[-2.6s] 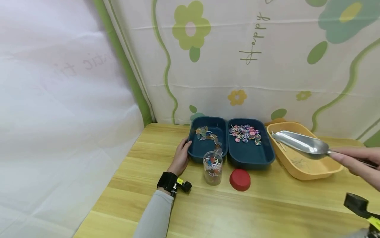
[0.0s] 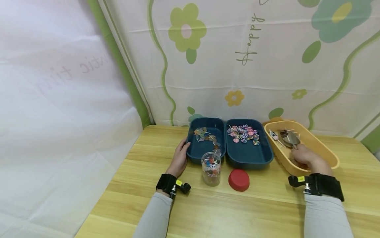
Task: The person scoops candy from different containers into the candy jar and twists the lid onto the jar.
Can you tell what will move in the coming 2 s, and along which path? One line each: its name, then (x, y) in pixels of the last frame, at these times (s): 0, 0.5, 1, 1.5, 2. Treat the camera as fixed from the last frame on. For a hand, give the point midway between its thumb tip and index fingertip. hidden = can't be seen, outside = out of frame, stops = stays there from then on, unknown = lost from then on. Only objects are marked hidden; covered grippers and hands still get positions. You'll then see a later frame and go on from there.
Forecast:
metal scoop: hidden (291, 135) (303, 123) (295, 117) (259, 135)

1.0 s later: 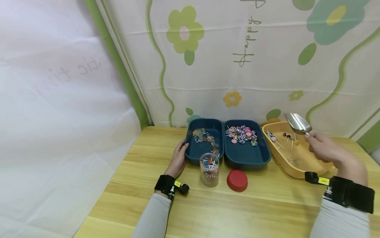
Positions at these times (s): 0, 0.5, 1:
metal scoop: (299, 124) (292, 118) (256, 136)
right hand: (309, 141) (311, 140) (281, 152)

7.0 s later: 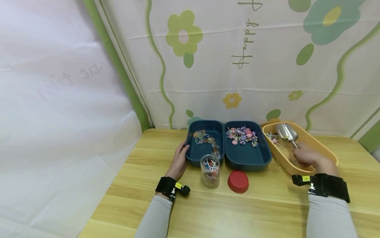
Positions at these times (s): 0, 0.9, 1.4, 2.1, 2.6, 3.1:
metal scoop: (288, 133) (257, 144) (234, 162) (245, 158) (304, 142) (302, 144)
right hand: (295, 155) (282, 156) (252, 167) (266, 162) (325, 149) (325, 150)

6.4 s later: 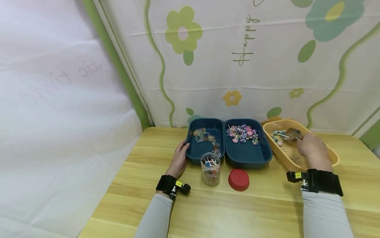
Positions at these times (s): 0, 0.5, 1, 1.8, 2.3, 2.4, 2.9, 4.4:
metal scoop: hidden hidden (290, 135) (288, 135) (285, 128) (284, 125) (272, 129) (239, 160)

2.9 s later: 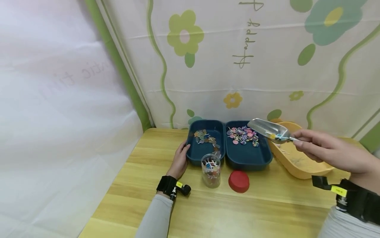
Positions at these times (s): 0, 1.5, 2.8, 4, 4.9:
metal scoop: (272, 131) (231, 159) (260, 178) (261, 182) (257, 184)
right hand: (297, 145) (257, 165) (287, 182) (288, 181) (245, 179)

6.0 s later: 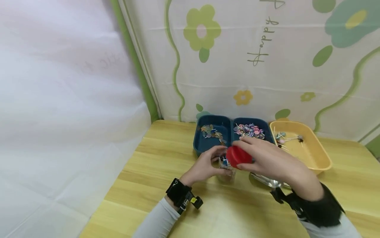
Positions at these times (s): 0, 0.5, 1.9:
red jar lid: (239, 157) (229, 160) hidden

